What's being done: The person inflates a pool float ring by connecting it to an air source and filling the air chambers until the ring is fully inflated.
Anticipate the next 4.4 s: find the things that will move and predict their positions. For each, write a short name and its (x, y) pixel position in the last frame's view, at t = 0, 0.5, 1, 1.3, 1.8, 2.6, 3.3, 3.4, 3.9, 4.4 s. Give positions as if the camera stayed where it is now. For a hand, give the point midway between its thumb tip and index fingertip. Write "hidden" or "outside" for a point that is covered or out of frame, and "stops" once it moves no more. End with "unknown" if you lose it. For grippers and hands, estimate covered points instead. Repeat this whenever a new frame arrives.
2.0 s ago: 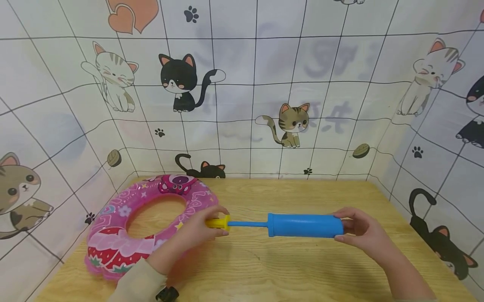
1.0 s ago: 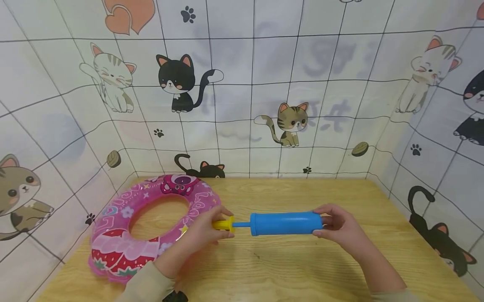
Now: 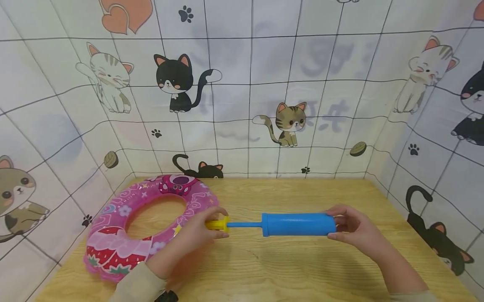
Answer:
pink inflatable swim ring: (152, 226) (149, 224) (155, 227) (159, 228) (162, 229) (158, 225) (154, 225) (155, 224) (160, 227) (164, 228)
blue hand pump with yellow nozzle: (284, 225) (298, 224) (278, 223) (267, 225) (265, 227) (301, 226) (293, 229) (288, 229) (271, 228) (267, 229)
left hand: (231, 224) (227, 226) (237, 226) (243, 228) (247, 228) (237, 226) (231, 228) (232, 228) (242, 229) (248, 232)
right hand: (329, 224) (345, 222) (319, 222) (308, 224) (308, 226) (347, 224) (337, 229) (332, 228) (312, 227) (308, 228)

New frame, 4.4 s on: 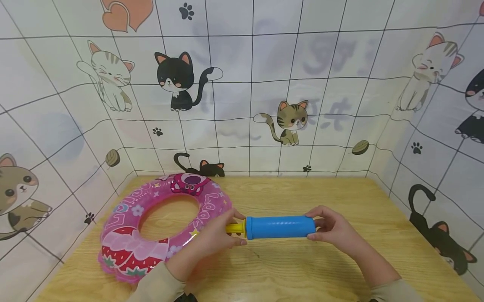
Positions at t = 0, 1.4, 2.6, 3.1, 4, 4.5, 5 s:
blue hand pump with yellow nozzle: (268, 227) (269, 234) (266, 242) (264, 242) (262, 242) (262, 242) (262, 238)
left hand: (249, 231) (211, 234) stops
right hand: (309, 227) (308, 236) (301, 249) (273, 237) (250, 245) stops

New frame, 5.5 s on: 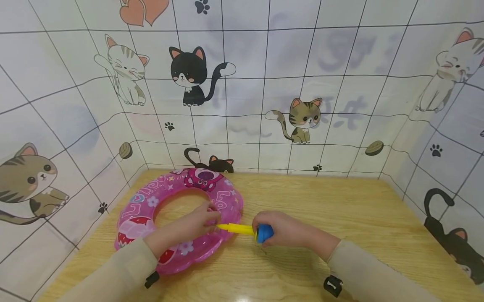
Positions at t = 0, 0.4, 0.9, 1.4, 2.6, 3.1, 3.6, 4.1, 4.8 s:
pink inflatable swim ring: (179, 221) (181, 221) (176, 217) (176, 218) (176, 218) (175, 218) (176, 218) (189, 218) (216, 220)
blue hand pump with yellow nozzle: (271, 235) (273, 236) (298, 230) (319, 226) (348, 225) stops
left hand: (222, 230) (221, 231) (214, 231) (215, 232) (215, 232) (214, 231) (214, 232) (225, 233) (249, 242)
right hand: (261, 241) (264, 242) (286, 231) (305, 224) (337, 215) (338, 215) (336, 210) (323, 215) (295, 237)

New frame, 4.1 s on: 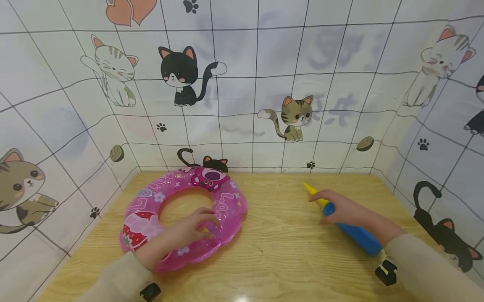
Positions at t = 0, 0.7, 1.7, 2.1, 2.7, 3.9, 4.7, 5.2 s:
pink inflatable swim ring: (184, 219) (211, 220) (225, 217) stops
left hand: (220, 233) (245, 241) (257, 234) (257, 235) (257, 236) (258, 236) (258, 235) (254, 233)
right hand: (317, 212) (290, 234) (266, 242) (264, 241) (265, 240) (265, 233) (267, 235) (262, 234)

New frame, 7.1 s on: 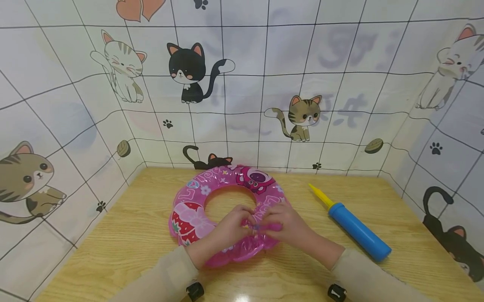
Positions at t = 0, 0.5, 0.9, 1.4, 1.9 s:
left hand: (259, 231) (260, 226) (261, 221) stops

